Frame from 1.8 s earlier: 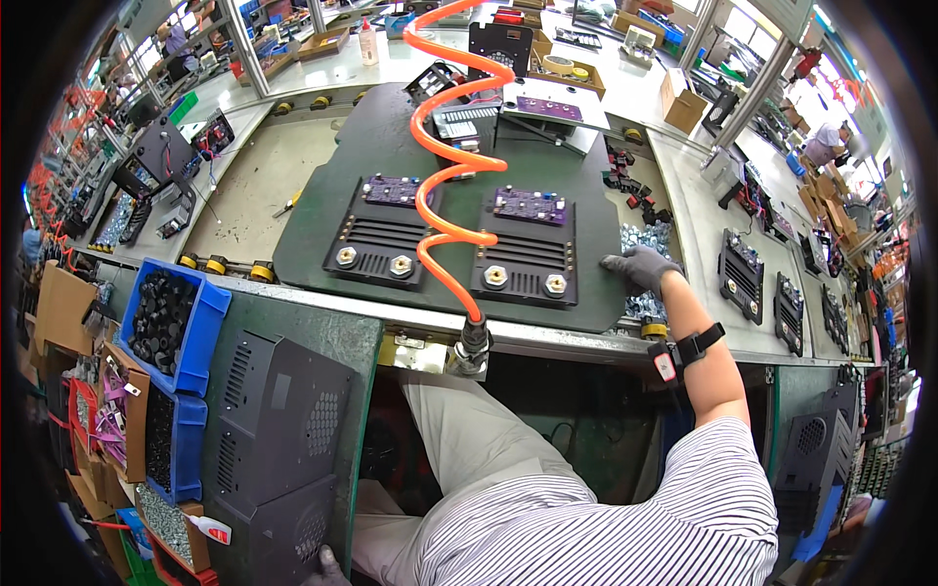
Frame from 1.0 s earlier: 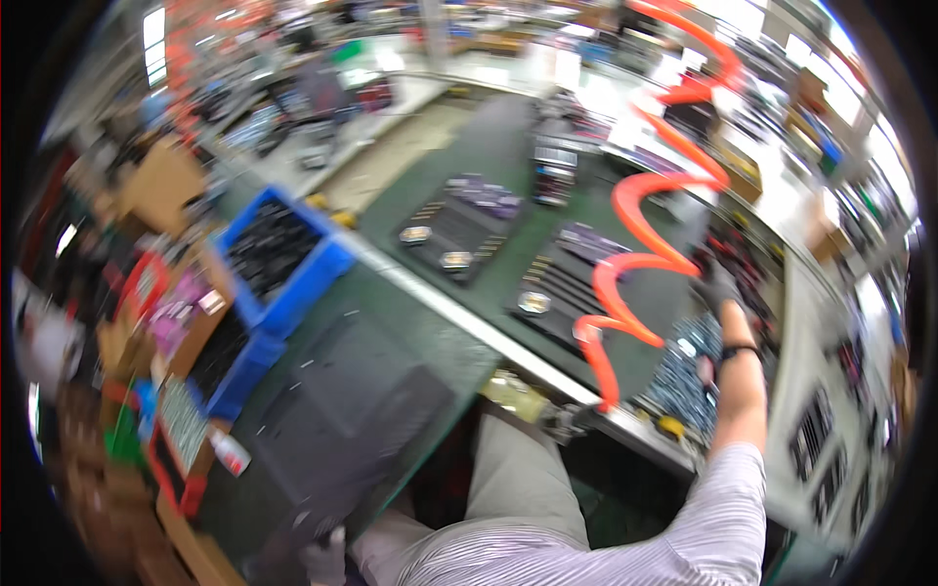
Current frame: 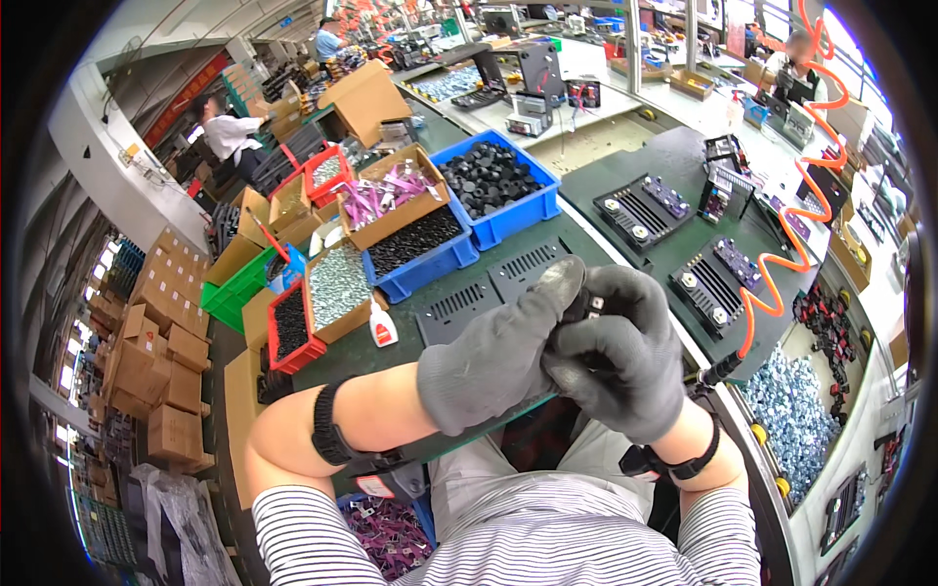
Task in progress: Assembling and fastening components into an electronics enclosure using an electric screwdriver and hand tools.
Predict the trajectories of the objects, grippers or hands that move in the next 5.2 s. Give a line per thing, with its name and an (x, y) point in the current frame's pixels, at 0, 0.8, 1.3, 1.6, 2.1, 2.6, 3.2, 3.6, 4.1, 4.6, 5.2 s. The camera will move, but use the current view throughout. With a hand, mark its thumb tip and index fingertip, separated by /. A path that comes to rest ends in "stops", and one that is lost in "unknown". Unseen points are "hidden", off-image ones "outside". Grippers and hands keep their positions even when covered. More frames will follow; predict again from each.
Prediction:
black bent metal enclosure panel: (528, 272) (528, 272) (591, 334) (607, 323) (593, 319) (558, 304) stops
black bent metal enclosure panel: (457, 315) (457, 315) (457, 315) (457, 315) (457, 315) (457, 315) (456, 328) (452, 325) (463, 325) (463, 340) (463, 333)
red rocker switch: (589, 306) (675, 299) (615, 297) stops
red rocker switch: hidden hidden hidden hidden hidden hidden (492, 375) (516, 370) (505, 356) (508, 373) (493, 360)
left hand: (561, 274)/(594, 285) (533, 293)/(538, 264) (612, 314)/(579, 291) (608, 299)/(572, 289) (609, 324)/(578, 273) (547, 232)/(538, 203) (489, 395)/(467, 372) (505, 388)/(475, 372) (495, 384)/(470, 371) (372, 242)/(365, 243) (368, 197)/(342, 212)
right hand: (558, 369)/(569, 342) (655, 322)/(662, 286) (620, 322)/(619, 283) (636, 294)/(641, 276) (634, 290)/(640, 274) (518, 301)/(533, 254) (517, 390)/(497, 376) (528, 378)/(530, 324) (518, 372)/(527, 344) (512, 401)/(535, 361) (506, 389)/(537, 358)

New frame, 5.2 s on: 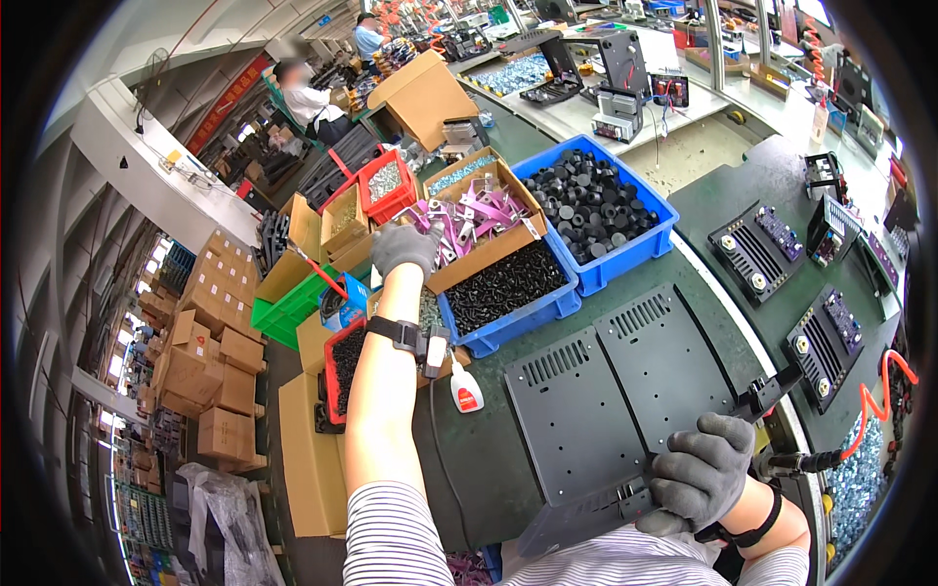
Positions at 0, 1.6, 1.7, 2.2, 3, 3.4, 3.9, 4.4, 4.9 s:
black bent metal enclosure panel: (576, 432) (608, 446) stops
pink bent metal strip: hidden (675, 272) (699, 275) (707, 272) (740, 261) (757, 258) (753, 270) (758, 259) (755, 248)
pink bent metal strip: hidden (677, 277) (698, 279) (704, 279) (713, 310) stops
small silver bolt: hidden hidden hidden hidden (825, 280) (788, 277) (757, 268) (749, 276) (754, 280)
left hand: (439, 222)/(407, 237) (658, 271)/(659, 260) (688, 266)/(685, 252) (702, 266)/(694, 254) (736, 243)/(730, 237) (750, 243)/(747, 236) (750, 255)/(753, 247) (756, 238)/(755, 231) (749, 229)/(745, 204)
right hand: (628, 517)/(667, 483) (842, 446)/(854, 419) (845, 439)/(855, 423) (882, 415)/(877, 406) (829, 289)/(814, 274) (795, 281)/(788, 273) (771, 280)/(756, 265) (761, 285)/(758, 275) (762, 269)/(767, 266)

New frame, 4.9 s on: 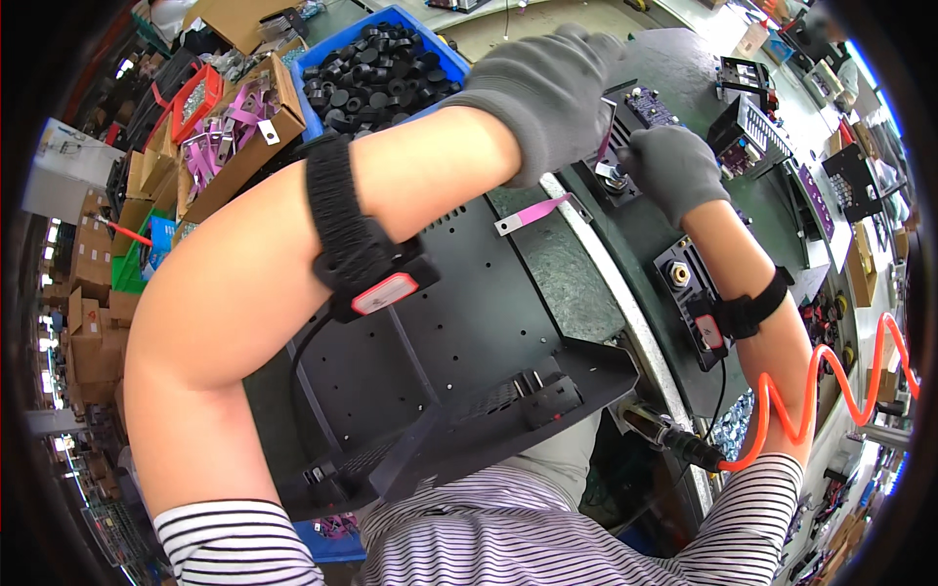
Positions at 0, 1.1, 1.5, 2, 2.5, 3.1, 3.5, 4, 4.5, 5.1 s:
pink bent metal strip: (535, 212) (699, 285) (654, 259) (717, 332) (730, 322) (733, 330) (723, 337) (735, 330) (746, 324) (746, 324)
small silver bolt: hidden (765, 311) (762, 324) (756, 327) (733, 339) (710, 329) (709, 332) hidden hidden (703, 330)
left hand: (594, 103)/(594, 70) (706, 251)/(713, 240) (688, 243)/(689, 230) (722, 323)/(730, 300) (711, 316)/(717, 286) (710, 318)/(714, 277) (701, 323)/(705, 273) (695, 328)/(695, 268) (714, 293)/(705, 218) (140, 453)/(130, 403)
right hand: (629, 164)/(640, 160) (773, 324)/(768, 295) (765, 335)/(764, 311) (759, 340)/(761, 318) (734, 354)/(740, 330) (717, 344)/(719, 320) (721, 346)/(715, 325) (724, 346)/(716, 323) (711, 332)/(719, 331) (720, 331)/(726, 330)

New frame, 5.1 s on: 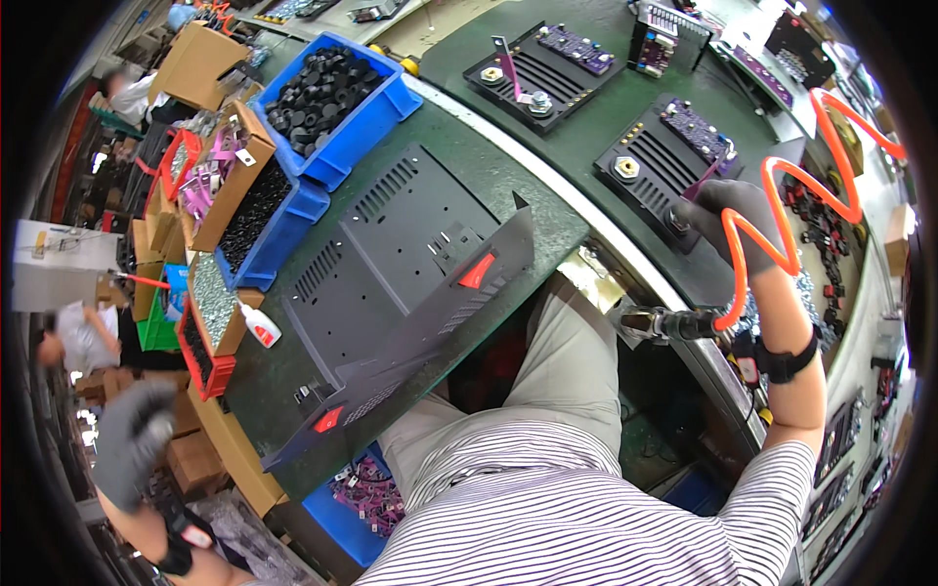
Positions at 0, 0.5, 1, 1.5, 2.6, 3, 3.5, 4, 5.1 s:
black bent metal enclosure panel: (344, 325) (344, 325) (344, 325) (356, 311) (365, 308) stops
left hand: (166, 423)/(160, 392) (174, 487)/(175, 479) (342, 459)/(318, 419) (397, 389)/(385, 359) (290, 526)/(282, 537) (318, 522)/(306, 514) (269, 445)/(266, 443) (257, 386)/(258, 387) (233, 388)/(250, 351)
right hand: (692, 213)/(701, 213) (693, 210)/(711, 216) (695, 191)/(700, 186) (704, 174)/(720, 180) (858, 285)/(830, 303) (471, 400)/(517, 402) (443, 380)/(468, 374) (446, 376)/(454, 364) (446, 406)/(461, 401)

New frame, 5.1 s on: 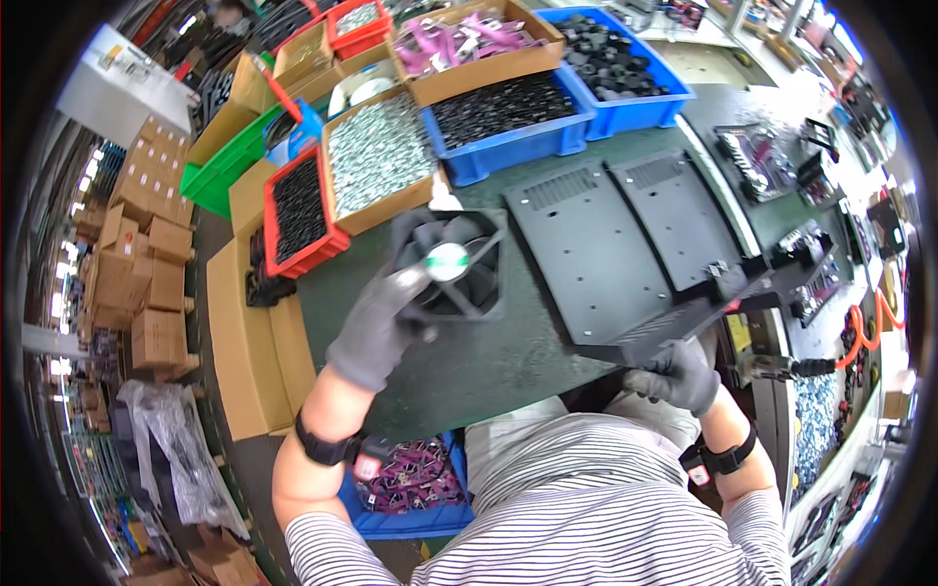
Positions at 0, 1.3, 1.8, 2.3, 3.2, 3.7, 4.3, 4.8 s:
black bent metal enclosure panel: (689, 234) (707, 252) (703, 235) (717, 234) stops
black square cooling fan: (447, 264) (695, 195) stops
black square cooling fan: (450, 278) (602, 276) stops
power screwdriver with orange coiled hose: (787, 368) (787, 368) (787, 368) (787, 368) (773, 374) (771, 373) (768, 370) (800, 409)
handful of small black screws: hidden hidden hidden hidden hidden hidden (472, 122) (454, 101)
left hand: (410, 267)/(426, 237) (542, 330)/(531, 283) (516, 274)/(504, 242) (507, 128)/(484, 115) (528, 142)/(499, 134) (522, 136)/(490, 136) (481, 107)/(480, 111) (457, 80)/(471, 76)
right hand: (634, 383)/(635, 384) (767, 237)/(755, 226) (742, 258)/(749, 242) (764, 352)/(735, 353) (771, 363)/(770, 368) (760, 402)/(763, 385) (754, 388)/(740, 374) (791, 442)/(786, 405)

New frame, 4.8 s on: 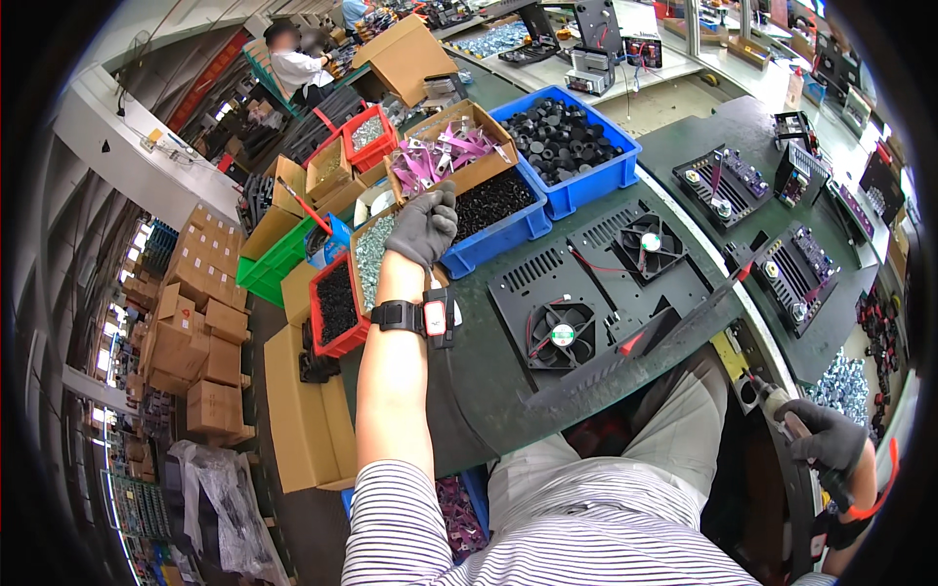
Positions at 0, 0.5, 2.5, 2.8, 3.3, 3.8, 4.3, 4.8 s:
black square cooling fan: (651, 243) (651, 243) (651, 243) (649, 243) (668, 280) (685, 296) stops
power screwdriver with orange coiled hose: (791, 422) (704, 434) (771, 375) (766, 373) (774, 374) (786, 383) (784, 373) (796, 379)
handful of small black screws: (441, 209) (465, 406) hidden hidden hidden hidden hidden (587, 245)
left hand: (440, 192)/(451, 186) (462, 390)/(472, 383) (545, 248)/(524, 263) (616, 282)/(613, 253) (667, 277)/(656, 283) (702, 285)/(700, 291) (711, 286)/(708, 292) (593, 237)/(604, 240)
right hand: (791, 458)/(782, 421) (710, 453)/(698, 422) (764, 439)/(768, 388) (765, 438)/(767, 393) (774, 435)/(770, 392) (784, 436)/(779, 387) (779, 426)/(782, 376) (788, 431)/(781, 386)

